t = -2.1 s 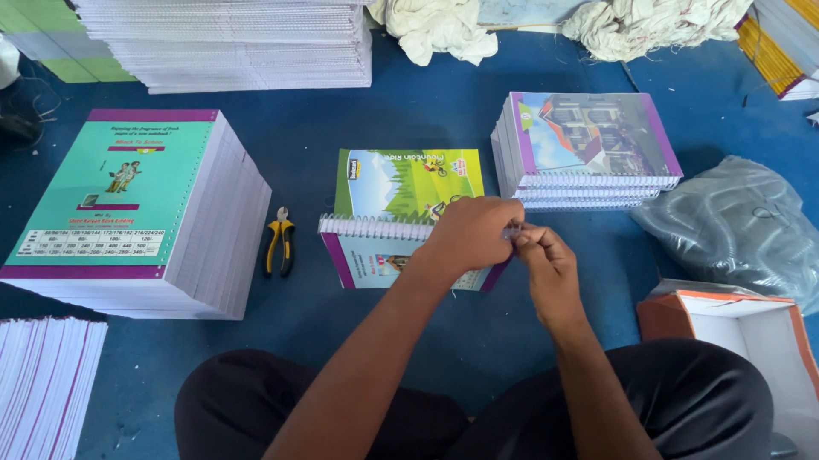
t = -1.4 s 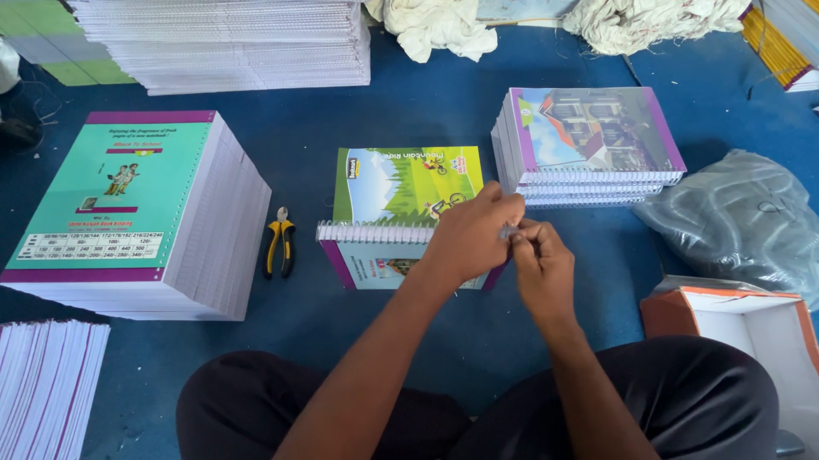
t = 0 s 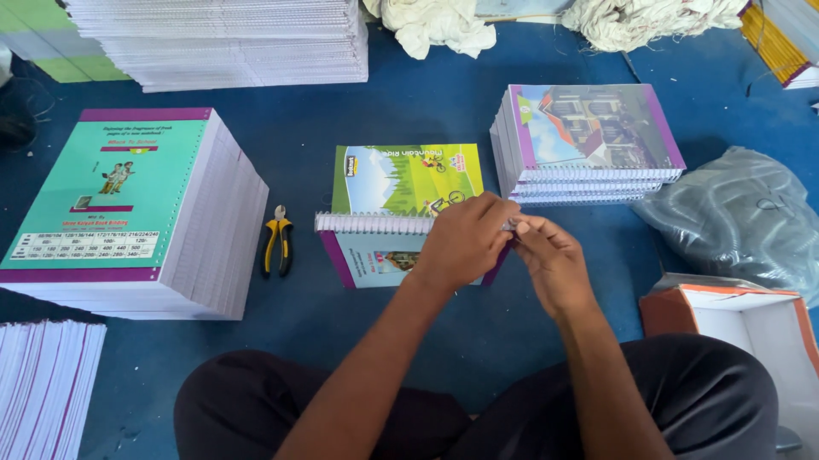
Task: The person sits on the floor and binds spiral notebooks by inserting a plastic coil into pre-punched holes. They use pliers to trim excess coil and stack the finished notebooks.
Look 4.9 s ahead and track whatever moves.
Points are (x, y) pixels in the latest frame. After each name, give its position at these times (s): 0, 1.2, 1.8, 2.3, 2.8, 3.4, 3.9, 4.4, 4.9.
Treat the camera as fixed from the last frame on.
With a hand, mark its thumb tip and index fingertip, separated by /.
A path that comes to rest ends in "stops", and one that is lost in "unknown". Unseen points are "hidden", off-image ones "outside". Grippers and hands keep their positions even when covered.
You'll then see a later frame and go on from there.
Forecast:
spiral notebook with purple-edged house cover: (404, 245) (405, 246) (408, 249) (407, 247) (421, 254) (419, 248) (428, 240) stops
left hand: (508, 234)/(515, 208) (512, 234)/(516, 212) (512, 239)/(509, 222) (476, 249)/(474, 206) (355, 259)/(343, 233) (359, 255)/(349, 231) (365, 250)/(356, 228) (363, 259)/(353, 228) (302, 258)/(284, 246)
right hand: (525, 225)/(510, 218) (536, 220)/(522, 220) (526, 223)/(529, 223) (493, 250)/(504, 210) (481, 249)/(493, 224) (485, 247)/(500, 210) (494, 236)/(509, 213) (492, 244)/(512, 201) (522, 241)/(540, 197)

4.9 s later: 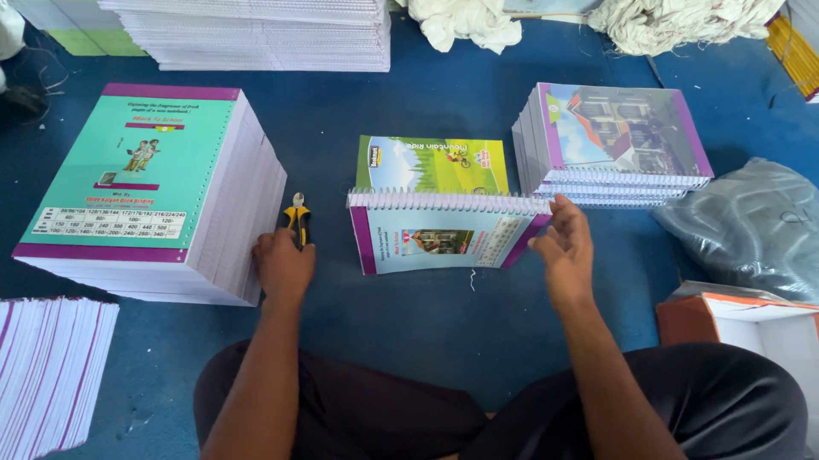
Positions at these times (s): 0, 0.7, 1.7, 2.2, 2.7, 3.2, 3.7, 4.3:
yellow and black cutting pliers: (297, 220) (308, 239) (375, 216) (379, 234) (382, 237) (379, 232) stops
left hand: (310, 247)/(292, 234) (297, 229)/(309, 237) (384, 268)/(376, 239) (351, 224)/(342, 198) (358, 223)/(358, 196) (364, 219)/(365, 195) (362, 216)/(364, 200) (358, 206)/(359, 198)
right hand: (535, 242)/(555, 198) (536, 246)/(561, 225) (352, 243)/(369, 247) (378, 265)/(374, 262) (385, 268)/(386, 259) (379, 261)/(384, 260) (370, 252)/(391, 251) (367, 247)/(392, 259)

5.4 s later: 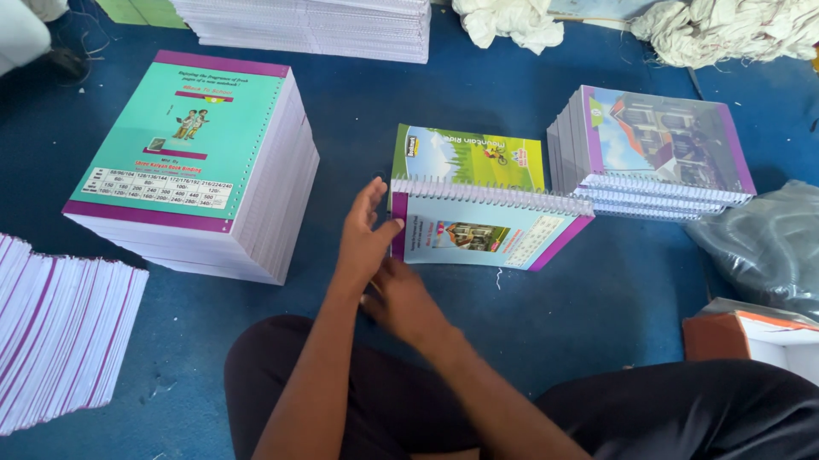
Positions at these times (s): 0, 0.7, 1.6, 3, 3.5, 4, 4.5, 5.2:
spiral notebook with purple-edged house cover: (486, 224) (478, 230) (479, 231) (487, 229) (507, 214) (492, 223) (506, 259) (487, 256)
yellow and black cutting pliers: (370, 293) (397, 292) stops
left hand: (397, 223)/(378, 181) (419, 222)/(402, 197) (414, 224)/(402, 203) (495, 207)/(487, 183) (524, 182)/(504, 166) (515, 186)/(496, 105) (480, 213)/(503, 201) (466, 250)/(466, 230)
right hand: (362, 302)/(360, 269) (581, 228)/(620, 188) (536, 237)/(560, 204) (559, 223)/(550, 227) (554, 218)/(500, 234) (520, 230)/(478, 233) (499, 261)/(472, 282) (584, 214)/(555, 224)

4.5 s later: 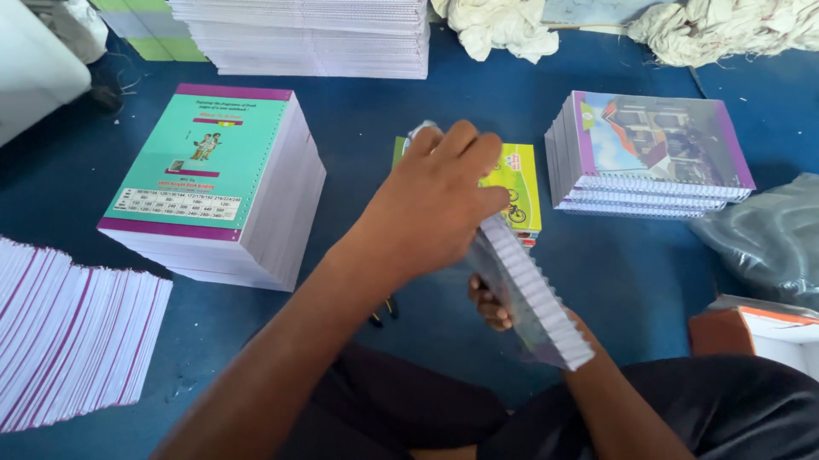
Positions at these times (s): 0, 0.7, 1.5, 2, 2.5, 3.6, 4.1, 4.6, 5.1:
spiral notebook with purple-edged house cover: (509, 262) (490, 260) (475, 240) (479, 242) (470, 239) (459, 232) stops
left hand: (475, 217)/(496, 204) (468, 254)/(468, 235) (410, 236)/(405, 191) (409, 239)/(402, 220) (407, 234)/(389, 202) (555, 226)/(564, 208) (557, 224)/(563, 208) (558, 222)/(560, 210) (557, 230)/(565, 221)
right hand: (505, 266)/(480, 287) (588, 216)/(561, 227) (534, 251)/(545, 226) (535, 246)/(550, 226) (528, 246)/(541, 222) (570, 228)/(561, 221) (573, 226)/(563, 217) (570, 224)/(562, 229) (574, 221)/(563, 214)

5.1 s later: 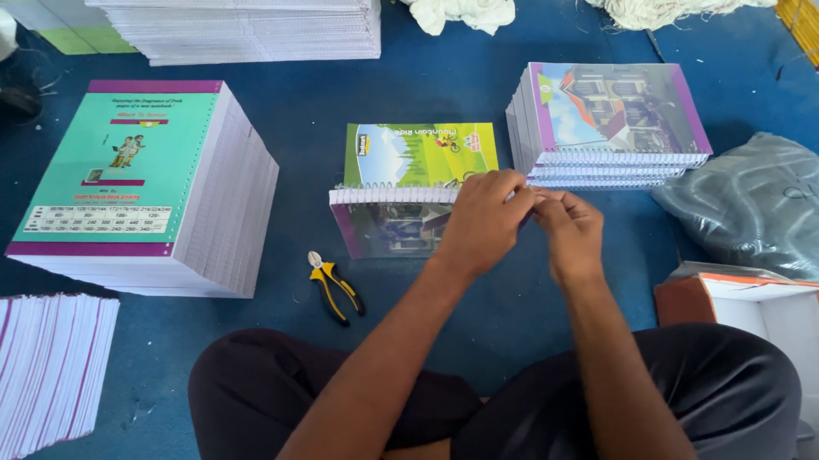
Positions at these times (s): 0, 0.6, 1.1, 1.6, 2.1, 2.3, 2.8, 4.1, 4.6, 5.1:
spiral notebook with purple-edged house cover: (425, 218) (423, 221) (425, 215) (422, 216) (421, 216) (423, 216) (431, 219) (438, 222) (448, 221) (543, 154)
left hand: (524, 208)/(531, 199) (525, 209)/(528, 199) (525, 201)/(534, 177) (524, 204)/(521, 181) (526, 202)/(521, 175) (485, 213)/(484, 178) (360, 225)/(352, 189) (366, 251)/(360, 229) (371, 256)/(368, 234) (440, 189)/(439, 185)
right hand: (541, 197)/(530, 191) (546, 198)/(535, 194) (544, 189)/(535, 190) (539, 185)/(528, 189) (533, 197)/(533, 187) (514, 223)/(523, 184) (495, 225)/(508, 197) (500, 241)/(503, 224) (517, 247)/(518, 229) (630, 189)/(620, 178)

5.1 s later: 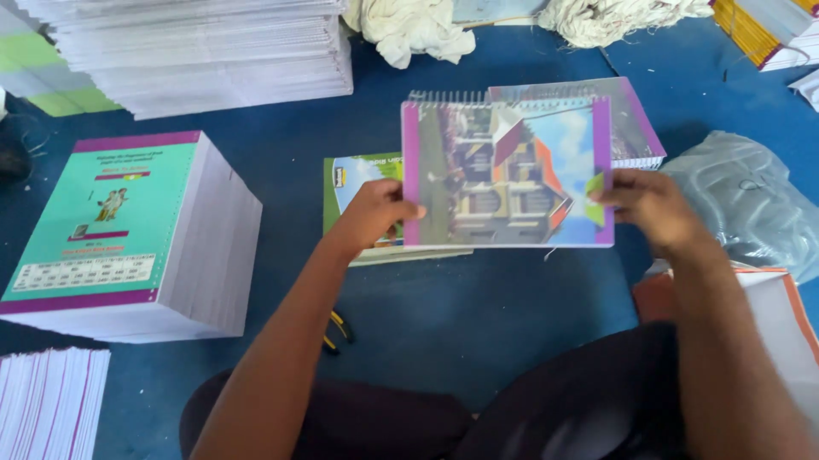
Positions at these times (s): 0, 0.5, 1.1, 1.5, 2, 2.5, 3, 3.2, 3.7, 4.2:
spiral notebook with purple-edged house cover: (507, 172) (580, 117) (582, 118) (573, 119) (566, 122) (568, 120) (575, 116) stops
yellow and black cutting pliers: (335, 330) (335, 330) (335, 330) (335, 330) (335, 330) (335, 330) (335, 330) (335, 330) (335, 330) (323, 308)
left hand: (419, 211)/(418, 207) (493, 148)/(492, 154) (507, 143)/(503, 151) (503, 145)/(498, 153) (502, 147)/(497, 152) (492, 151)/(478, 145) (455, 159)/(444, 148) (428, 164)/(425, 153) (330, 207)/(331, 201) (353, 303)/(299, 287)
right hand: (600, 197)/(590, 186) (670, 114)/(658, 118) (653, 117)/(643, 116) (638, 119)/(636, 117) (638, 125)/(652, 136) (613, 171)/(631, 184) (619, 213)/(626, 219) (608, 213)/(607, 218) (527, 234)/(532, 237) (499, 244)/(502, 245)

